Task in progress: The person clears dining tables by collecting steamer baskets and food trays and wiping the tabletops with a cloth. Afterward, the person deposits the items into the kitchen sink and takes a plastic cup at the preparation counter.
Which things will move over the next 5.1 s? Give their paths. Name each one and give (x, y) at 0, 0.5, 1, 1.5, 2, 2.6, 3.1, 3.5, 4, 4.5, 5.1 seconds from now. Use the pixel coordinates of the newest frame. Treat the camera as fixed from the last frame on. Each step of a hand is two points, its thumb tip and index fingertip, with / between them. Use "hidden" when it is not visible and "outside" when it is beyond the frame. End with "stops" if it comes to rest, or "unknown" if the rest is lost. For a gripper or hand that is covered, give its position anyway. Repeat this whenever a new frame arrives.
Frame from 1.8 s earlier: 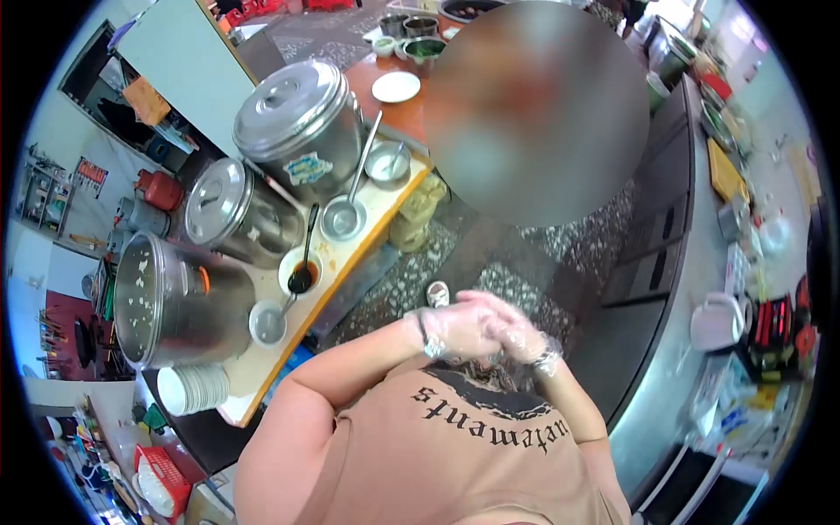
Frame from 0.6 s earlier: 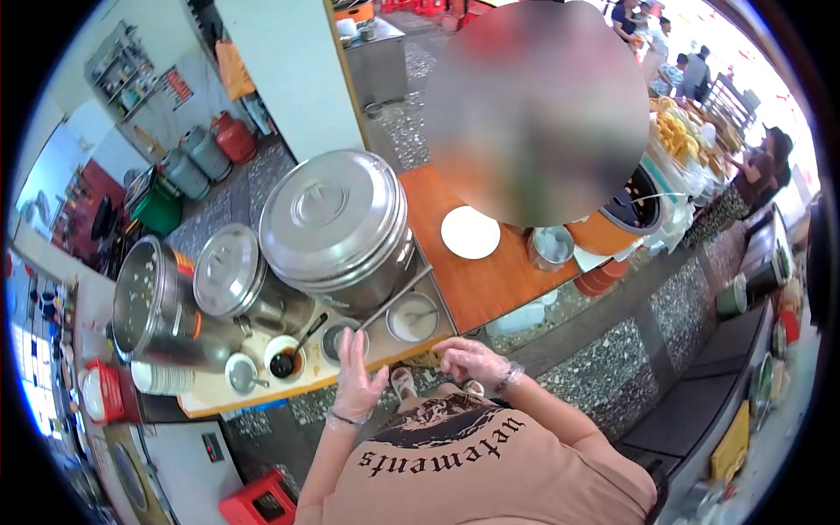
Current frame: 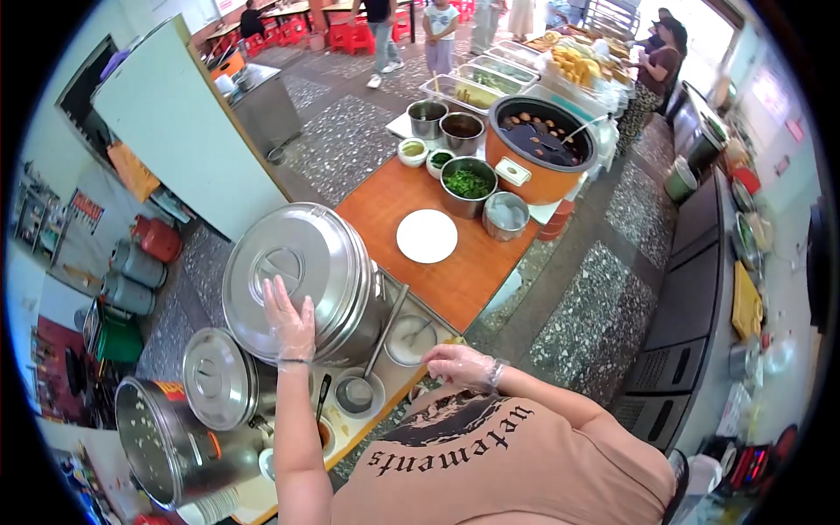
left hand: (312, 303)/(281, 278) (314, 286)/(298, 271) (314, 290)/(299, 276) (311, 294)/(300, 280) (313, 288)/(303, 274) (307, 283)/(301, 269) (461, 251)/(449, 229) (631, 376)/(647, 355) (672, 414)/(685, 398) (698, 403)/(702, 392) (674, 442)/(680, 428)
right hand: (431, 366)/(425, 364) (482, 327)/(482, 325) (558, 396)/(560, 397) (557, 383)/(559, 383) (572, 358)/(571, 360) (593, 364)/(581, 359) (617, 362)/(613, 358) (641, 456)/(639, 454) (667, 465)/(665, 462) (704, 491)/(704, 497) (729, 492)/(728, 499)

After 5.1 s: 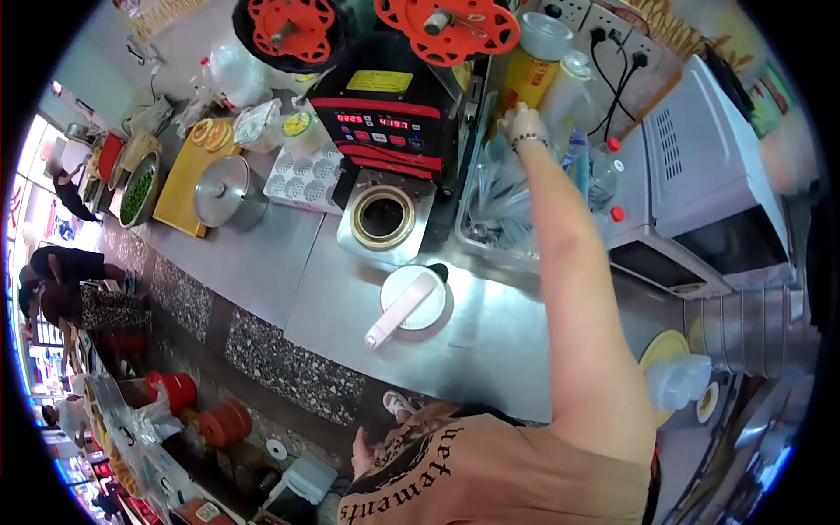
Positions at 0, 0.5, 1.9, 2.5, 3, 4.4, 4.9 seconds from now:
clear plastic cup: hidden (513, 122) outside outside outside outside outside
left hand: (376, 444)/(355, 427) (380, 430)/(362, 412) outside outside outside outside outside
right hand: (502, 120)/(520, 107) (521, 93)/(527, 69) outside outside outside outside outside

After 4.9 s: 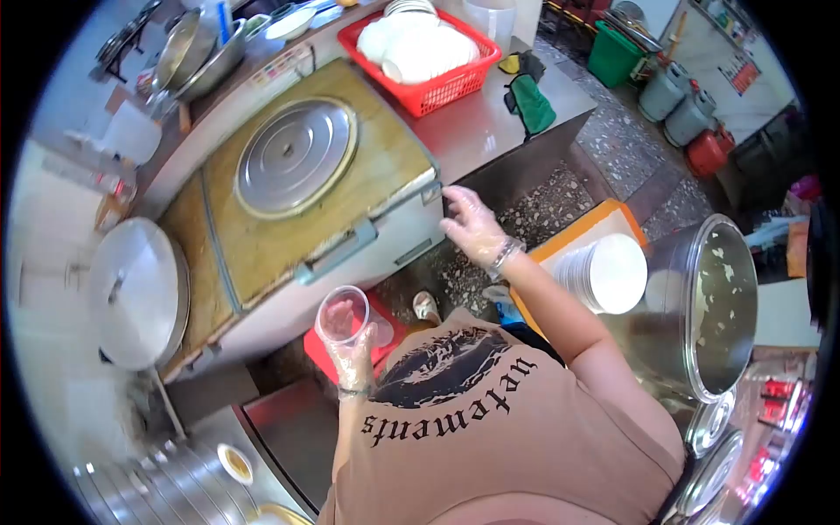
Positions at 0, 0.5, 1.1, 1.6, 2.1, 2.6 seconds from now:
clear plastic cup: (345, 319) (335, 168) (354, 112) (338, 123) (395, 121) (586, 328)
large translucent plastic pitcher: (490, 22) (490, 22) (509, 3) (473, 51) (474, 55) (583, 171)
left hand: (373, 327)/(324, 304) (360, 168)/(317, 162) (372, 112)/(333, 109) (350, 134)/(331, 114) (400, 141)/(396, 113) (570, 354)/(601, 307)
right hand: (449, 223)/(452, 193) (490, 18)/(510, 21) (517, 3)/(519, 14) (490, 87)/(492, 97) (457, 114)/(479, 118) (552, 423)/(569, 422)

